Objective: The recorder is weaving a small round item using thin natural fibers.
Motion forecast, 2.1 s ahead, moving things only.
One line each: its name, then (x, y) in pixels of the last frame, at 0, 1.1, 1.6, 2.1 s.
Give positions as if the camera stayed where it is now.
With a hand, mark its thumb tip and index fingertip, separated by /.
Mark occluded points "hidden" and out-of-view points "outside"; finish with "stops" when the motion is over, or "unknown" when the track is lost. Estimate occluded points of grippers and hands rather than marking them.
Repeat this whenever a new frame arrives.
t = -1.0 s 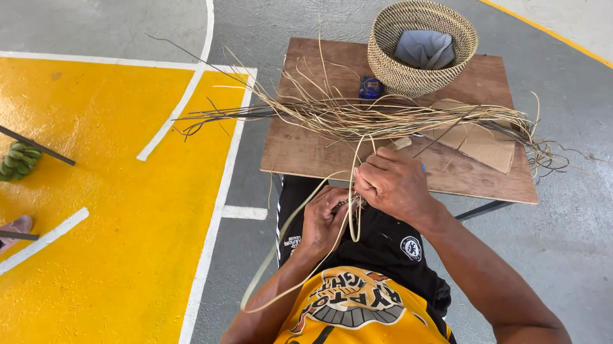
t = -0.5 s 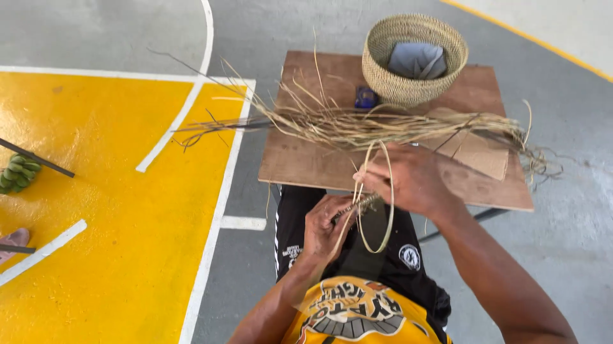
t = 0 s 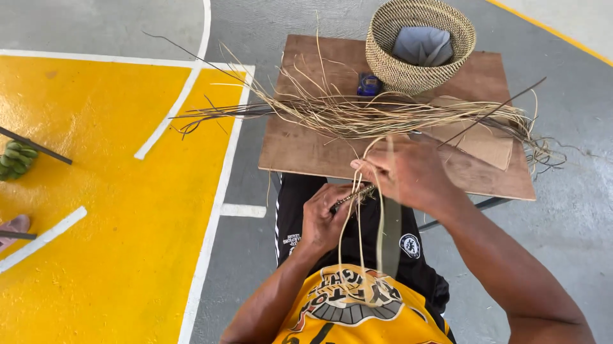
small round woven piece: (352, 197) (351, 208) (359, 212) (350, 209)
long pale fiber strand: (362, 167) (356, 199) (400, 141) (412, 138)
small blue-handled tool: hidden hidden (511, 98) (467, 120)
left hand: (353, 203)/(353, 192) (353, 207)/(355, 197) (360, 219)/(359, 210) (349, 210)/(350, 200)
right hand: (358, 166)/(367, 169) (350, 185)/(371, 188) (442, 75)/(450, 96) (463, 67)/(457, 98)

